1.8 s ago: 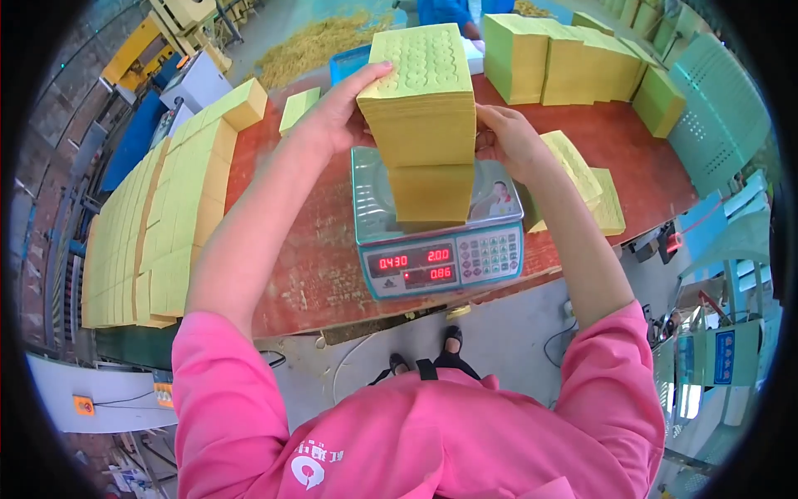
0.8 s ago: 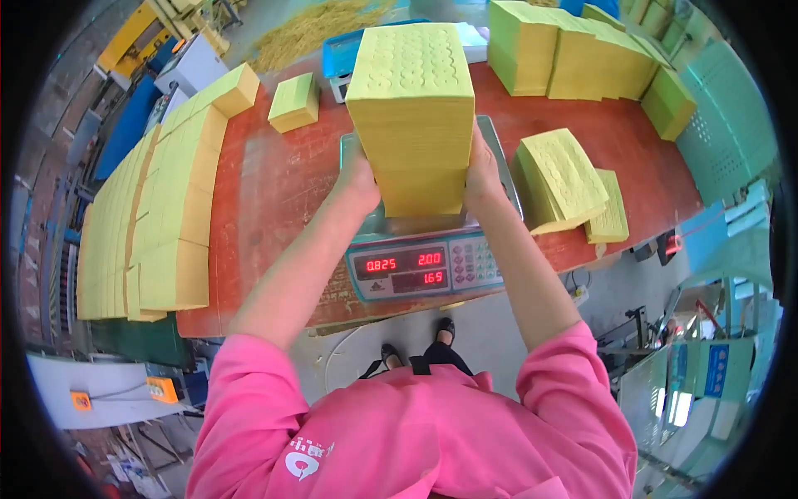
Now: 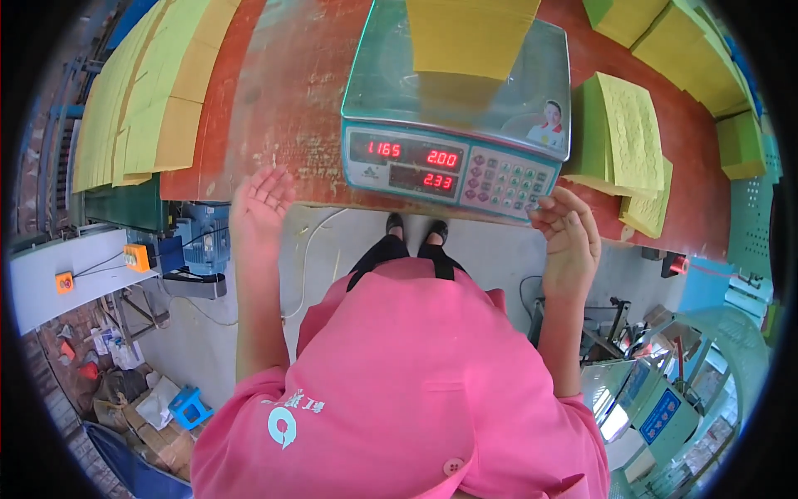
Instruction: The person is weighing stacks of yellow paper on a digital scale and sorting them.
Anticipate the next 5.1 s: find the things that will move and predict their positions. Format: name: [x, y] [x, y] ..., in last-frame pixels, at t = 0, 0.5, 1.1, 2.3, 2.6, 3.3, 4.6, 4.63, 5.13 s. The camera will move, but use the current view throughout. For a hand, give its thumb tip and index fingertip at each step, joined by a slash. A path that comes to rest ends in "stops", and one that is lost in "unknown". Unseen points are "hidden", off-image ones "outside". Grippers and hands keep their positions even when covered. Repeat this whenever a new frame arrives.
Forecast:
thin sheaf of yellow paper: [650, 206] [650, 206] [650, 206] [650, 206] [650, 206] [655, 195] [694, 213] [697, 215] outside
left hand: [244, 175]/[268, 165] [263, 140]/[290, 127] [522, 241]/[544, 233] [631, 235]/[635, 232] [622, 248]/[629, 244] [634, 223]/[637, 220] [694, 201]/[692, 197] [696, 209]/[694, 202] unknown
right hand: [572, 214]/[560, 188] [551, 231]/[542, 208] [532, 258]/[526, 239] [642, 276]/[636, 264] [641, 247]/[630, 237] [643, 257]/[635, 245] [690, 236]/[696, 220] [695, 242]/[700, 226] unknown

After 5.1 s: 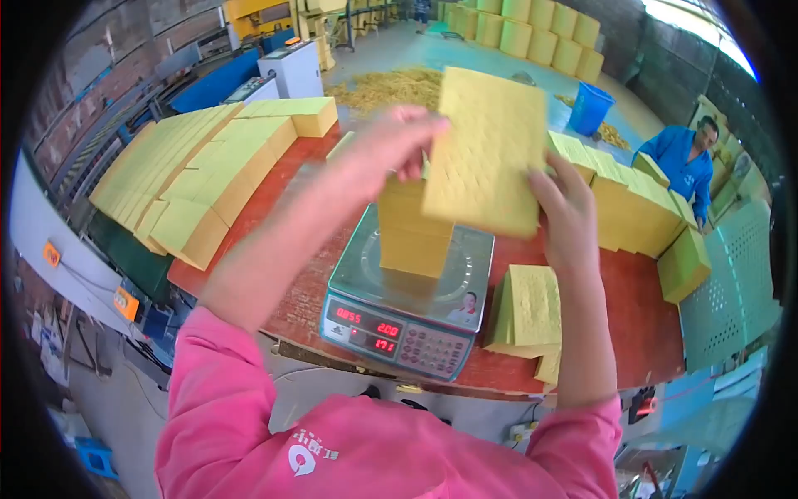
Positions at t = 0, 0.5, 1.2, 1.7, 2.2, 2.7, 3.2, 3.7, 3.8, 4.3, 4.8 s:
tall stack of yellow paper: [411, 225] [411, 225] [411, 225] [411, 225] [411, 225] [411, 225] [411, 215] [404, 244] [403, 243] [585, 249] [643, 285]
thin sheaf of yellow paper: [486, 150] [434, 138] [432, 143] hidden hidden hidden hidden hidden hidden hidden hidden
left hand: [453, 128]/[444, 150] [409, 122]/[405, 135] [401, 130]/[401, 138] [281, 234]/[289, 235] [297, 228]/[305, 230] [352, 134]/[359, 108] [422, 162]/[428, 186] [417, 183]/[423, 214] [412, 190]/[419, 217] [523, 186]/[516, 196] [645, 261]/[635, 270]
right hand: [535, 175]/[533, 162] [469, 146]/[482, 137] [467, 151]/[480, 140] [507, 278]/[505, 262] [490, 295]/[485, 281] [490, 257]/[486, 244] [454, 227]/[450, 219] [435, 329]/[417, 324] [431, 327]/[411, 322] [586, 321]/[569, 305] [638, 315]/[630, 316]

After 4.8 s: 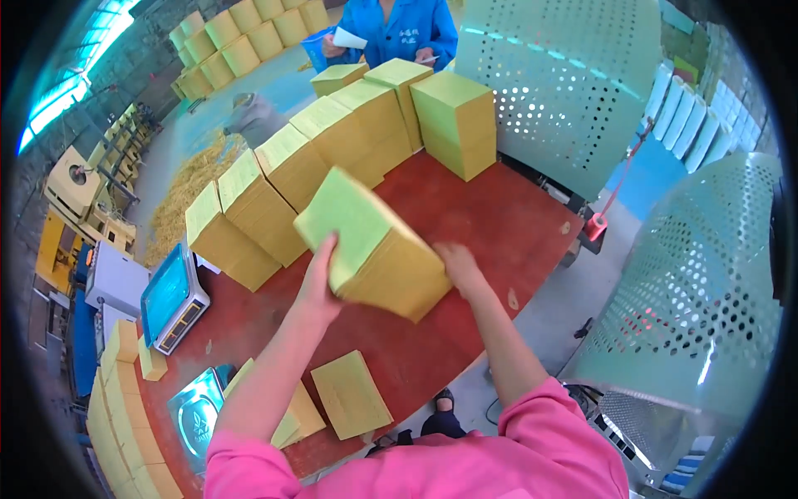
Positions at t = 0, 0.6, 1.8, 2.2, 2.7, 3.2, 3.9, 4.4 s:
tall stack of yellow paper: [372, 246] [416, 144] stops
stack of yellow paper: [119, 347] [119, 347] [119, 347] [119, 347] [123, 343] [138, 346] [186, 482] outside
left hand: [333, 232]/[354, 232] [398, 110]/[393, 131] [151, 462]/[156, 459] [122, 438]/[117, 428] [118, 334]/[112, 327] [132, 333]/[127, 324] [186, 477]/[169, 464] outside
right hand: [435, 245]/[434, 246] [431, 221]/[444, 195] [209, 491]/[194, 481] [211, 487]/[199, 478] [212, 485]/[209, 471] [214, 484]/[206, 472] outside outside

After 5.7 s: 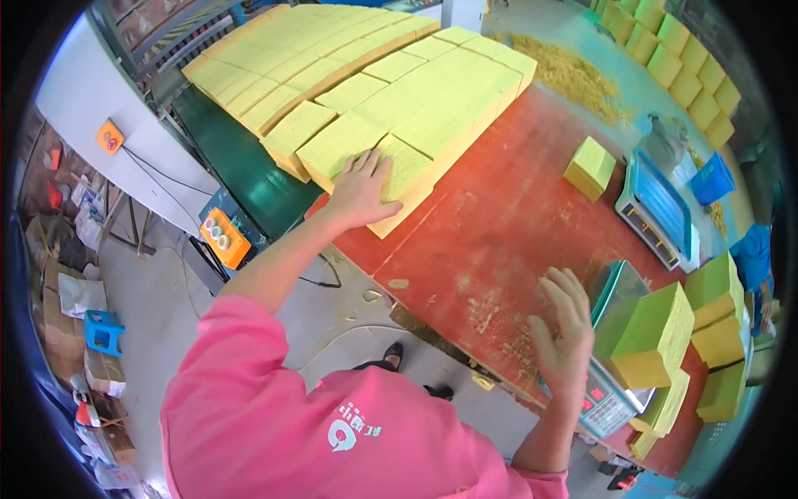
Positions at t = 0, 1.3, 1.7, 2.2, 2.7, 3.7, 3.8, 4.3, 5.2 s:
stack of yellow paper: [362, 172] [399, 300] [586, 331] [700, 313] [690, 317] [664, 324] stops
left hand: [395, 205]/[381, 157] [363, 315]/[376, 299] [530, 338]/[540, 307] [722, 302]/[701, 285] [709, 296]/[687, 289] [550, 262]/[534, 237] [516, 285]/[505, 255] [488, 302]/[478, 274] [694, 338]/[713, 319]
right hand: [540, 321]/[552, 284] [439, 337]/[458, 319] [623, 384]/[612, 349] [699, 332]/[690, 319] [692, 338]/[682, 326] [654, 417]/[652, 401] [626, 434]/[623, 423] [604, 437]/[604, 429] [586, 426]/[586, 418]

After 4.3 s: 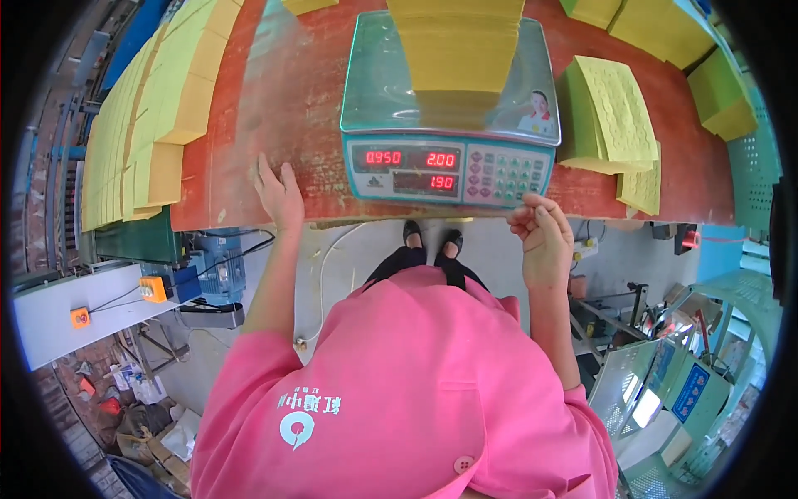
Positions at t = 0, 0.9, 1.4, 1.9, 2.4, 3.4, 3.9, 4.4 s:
thin sheaf of yellow paper: hidden outside outside outside [671, 190] [656, 161] stops
left hand: [286, 165]/[260, 155] outside outside outside [625, 242]/[641, 196] [301, 148]/[315, 136] outside outside
right hand: [541, 209]/[529, 198] [492, 207]/[481, 198] [480, 203]/[470, 194] [516, 187]/[497, 174] [680, 215]/[682, 189] [678, 159]/[684, 131] [585, 141]/[585, 106] [562, 149]/[562, 122]

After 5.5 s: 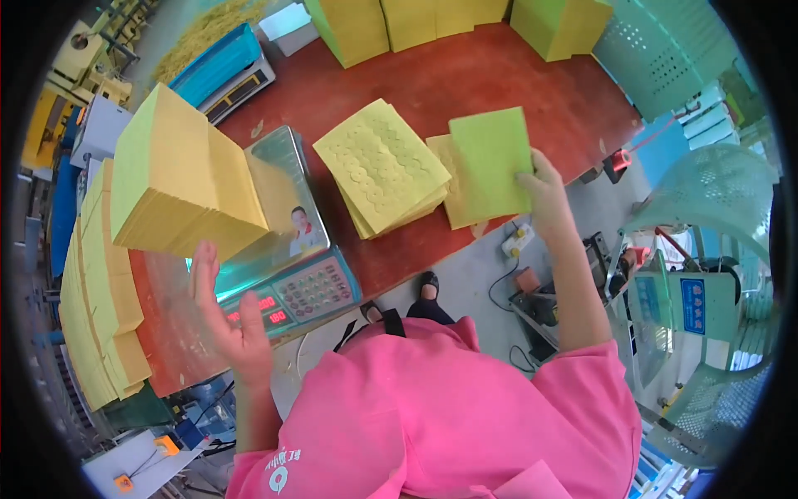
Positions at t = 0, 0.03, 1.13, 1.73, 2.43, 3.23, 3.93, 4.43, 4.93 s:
stack of yellow paper: [185, 177] [185, 177] [185, 177] [178, 255] [175, 218] [513, 9] [509, 18] stops
thin sheaf of yellow paper: [491, 165] [484, 167] [474, 176] [474, 176] [474, 176] [474, 176] [474, 176] hidden hidden
left hand: [252, 288]/[210, 253] [250, 288]/[208, 253] [96, 244]/[119, 218] [124, 240]/[152, 229] [120, 218]/[149, 194] outside/[500, 12] outside [116, 293]/[104, 301] [134, 296]/[116, 294]
right hand: [521, 176]/[515, 147] [515, 178]/[508, 150] [301, 171]/[291, 137] [252, 220]/[254, 197] [315, 242]/[305, 203] [543, 53]/[534, 56] [537, 58]/[528, 51] [225, 319]/[214, 305] [212, 371]/[207, 366]

